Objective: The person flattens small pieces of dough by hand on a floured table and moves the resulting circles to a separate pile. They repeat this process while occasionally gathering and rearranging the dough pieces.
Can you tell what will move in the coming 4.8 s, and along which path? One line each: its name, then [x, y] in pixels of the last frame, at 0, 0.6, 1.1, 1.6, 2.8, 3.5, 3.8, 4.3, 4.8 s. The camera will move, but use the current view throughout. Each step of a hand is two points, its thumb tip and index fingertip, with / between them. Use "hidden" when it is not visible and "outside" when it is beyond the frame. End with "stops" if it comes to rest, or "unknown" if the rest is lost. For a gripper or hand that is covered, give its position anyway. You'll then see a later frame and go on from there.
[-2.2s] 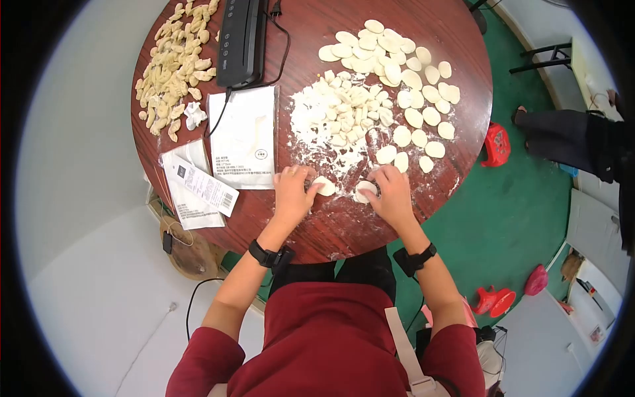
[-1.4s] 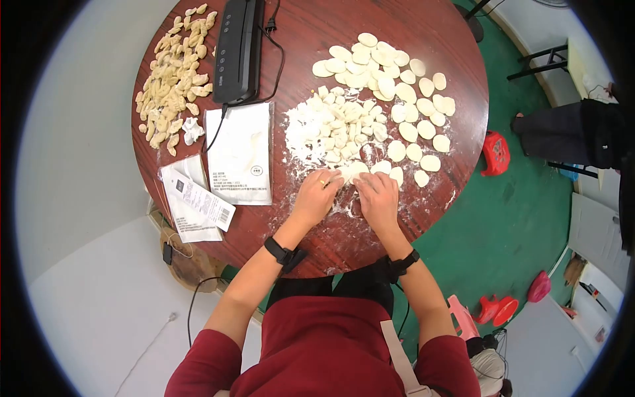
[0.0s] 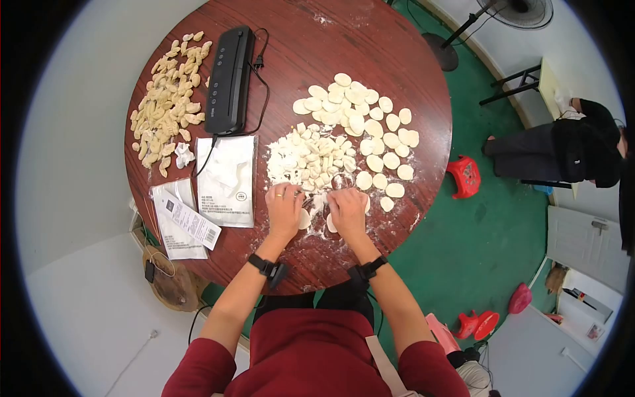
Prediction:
small dough piece: [303, 219] [310, 233] [352, 180] [345, 146] hidden hidden hidden hidden hidden
small dough piece: [332, 223] [339, 228] [398, 162] [396, 134] hidden hidden hidden hidden hidden
small dough piece: hidden hidden hidden hidden hidden hidden hidden [277, 202] [290, 212]
left hand: [302, 197]/[293, 184] [310, 231]/[308, 223] [352, 178]/[349, 175] [349, 152]/[343, 144] [291, 196]/[275, 166] [291, 209]/[272, 187] [293, 210]/[272, 191] [279, 209]/[272, 194] [288, 217]/[287, 208]
right hand: [330, 201]/[333, 192] [337, 228]/[337, 226] [394, 158]/[393, 156] [391, 137]/[394, 125] [308, 187]/[309, 156] [308, 145]/[287, 125] [308, 152]/[305, 136] [337, 164]/[335, 153] [318, 196]/[322, 179]

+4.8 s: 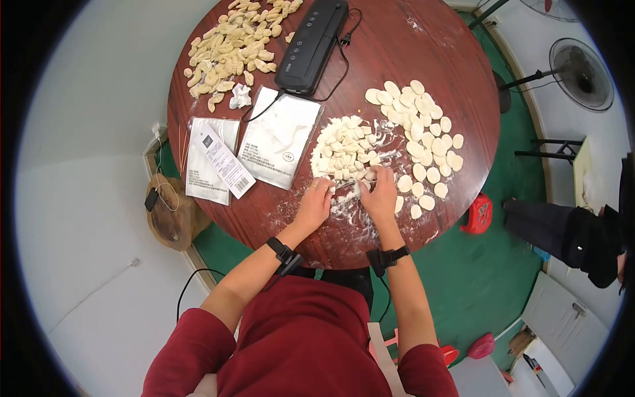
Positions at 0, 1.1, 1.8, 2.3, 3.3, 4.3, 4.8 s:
small dough piece: [331, 189] hidden hidden hidden [323, 212] [322, 203] hidden
small dough piece: [369, 177] [368, 229] hidden hidden [365, 231] [360, 225] hidden
left hand: [328, 193]/[332, 184] [336, 195]/[337, 186] [354, 204]/[360, 179] [358, 208]/[361, 178] [362, 232]/[368, 221] [318, 210]/[323, 204] [338, 181]/[335, 165]
right hand: [363, 183]/[373, 169] [389, 205]/[394, 202] [360, 201]/[374, 188] [360, 197]/[375, 183] [400, 197]/[391, 198] [355, 227]/[360, 221] [367, 191]/[379, 181]

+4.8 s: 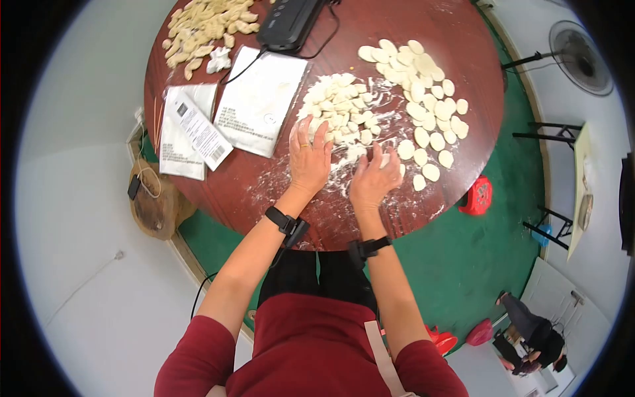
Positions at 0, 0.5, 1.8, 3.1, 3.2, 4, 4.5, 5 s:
left hand: [329, 143]/[324, 123] [345, 152]/[340, 123] [314, 173]/[308, 166] [327, 150]/[330, 131] [332, 150]/[334, 129] [337, 152]/[331, 125] [328, 160]/[330, 156] [311, 182]/[311, 169]
right hand: [363, 157]/[377, 144] [354, 161]/[372, 142] [363, 154]/[363, 156] [341, 169]/[348, 152] [338, 169]/[346, 150] [339, 170]/[353, 150] [365, 165]/[361, 164] [362, 198]/[369, 189]

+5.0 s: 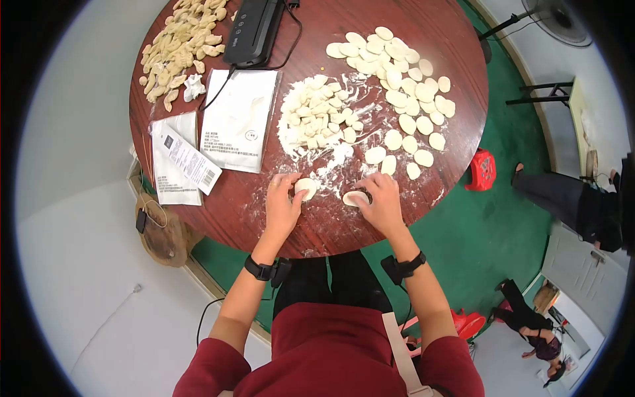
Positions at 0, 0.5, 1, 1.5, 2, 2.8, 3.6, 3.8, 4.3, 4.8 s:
small dough piece: [306, 189] [309, 190] [384, 108] [376, 101] stops
small dough piece: [355, 198] [371, 193] [419, 134] [387, 88] [363, 80] stops
small dough piece: hidden hidden hidden hidden hidden [310, 147] [317, 185] [306, 200] [303, 191] hidden
small dough piece: hidden hidden hidden hidden hidden [346, 161] [351, 194] [352, 203] [360, 196] hidden
left hand: [302, 190]/[299, 177] [308, 190]/[304, 185] [382, 111]/[379, 94] [370, 136]/[370, 118] [298, 167]/[296, 161] [315, 151]/[307, 142] [317, 185]/[307, 176] [309, 205]/[305, 194] [305, 191]/[295, 181] [322, 161]/[308, 137]
right hand: [355, 197]/[360, 187] [369, 192]/[373, 189] [422, 131]/[423, 127] [391, 82]/[392, 77] [361, 119]/[362, 114] [349, 168]/[348, 155] [343, 176]/[349, 176] [349, 202]/[355, 195] [364, 172]/[371, 171] [334, 170]/[341, 148]

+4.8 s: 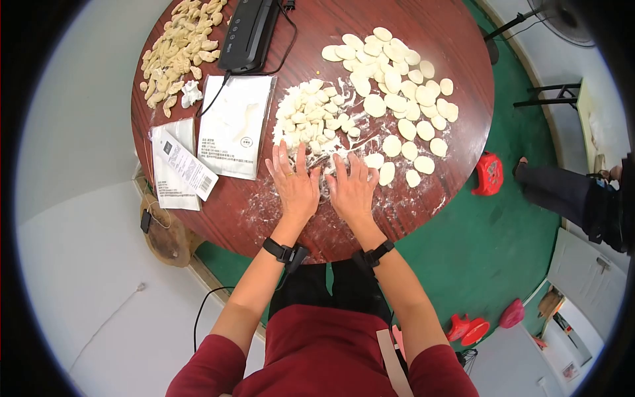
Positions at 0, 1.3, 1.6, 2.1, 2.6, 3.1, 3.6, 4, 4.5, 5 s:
small dough piece: hidden hidden [300, 191] [298, 196] [314, 165] [306, 195] hidden hidden hidden hidden
small dough piece: hidden hidden [349, 197] [353, 201] [335, 155] [346, 189] hidden hidden hidden hidden
left hand: [317, 168]/[302, 144] [310, 155]/[286, 133] [282, 165]/[276, 149] [296, 195]/[290, 185] [310, 174]/[313, 168] [307, 210]/[312, 203] [310, 169]/[302, 148] [318, 173]/[305, 144] stops
right hand: [329, 177]/[337, 155] [319, 175]/[321, 146] [361, 160]/[356, 156] [352, 203]/[357, 193] [342, 162]/[339, 156] [349, 198]/[347, 192] [333, 166]/[339, 144] [323, 173]/[324, 146] [318, 172]/[321, 144] [316, 170]/[322, 141]

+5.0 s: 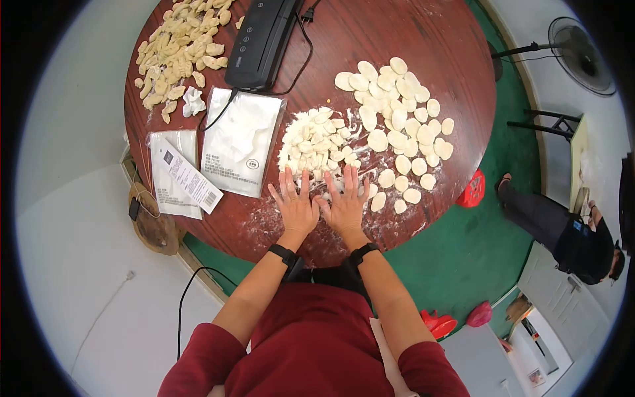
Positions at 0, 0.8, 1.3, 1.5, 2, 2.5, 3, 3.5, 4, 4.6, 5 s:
small dough piece: hidden hidden hidden hidden hidden hidden [309, 229] [307, 231] [347, 227] hidden hidden
small dough piece: hidden [344, 221] [327, 202] [327, 202] [327, 202] [327, 202] [327, 202] [327, 202] [327, 202] [314, 207] [313, 208]
left hand: [316, 195]/[304, 170] [335, 223]/[340, 218] [320, 204]/[316, 200] [310, 198]/[306, 193] [306, 200]/[301, 192] [309, 203]/[303, 199] [297, 208]/[298, 197] [268, 201]/[288, 193] [321, 209]/[319, 197] [309, 209]/[304, 200] [307, 209]/[305, 208]
right hand: [317, 197]/[326, 172] [368, 195]/[363, 177] [355, 199]/[356, 196] [342, 197]/[345, 191] [321, 180]/[318, 169] [306, 180]/[314, 167] [357, 178]/[350, 175] [309, 230]/[308, 225] [354, 223]/[358, 220] [330, 199]/[345, 181] [345, 197]/[352, 186]

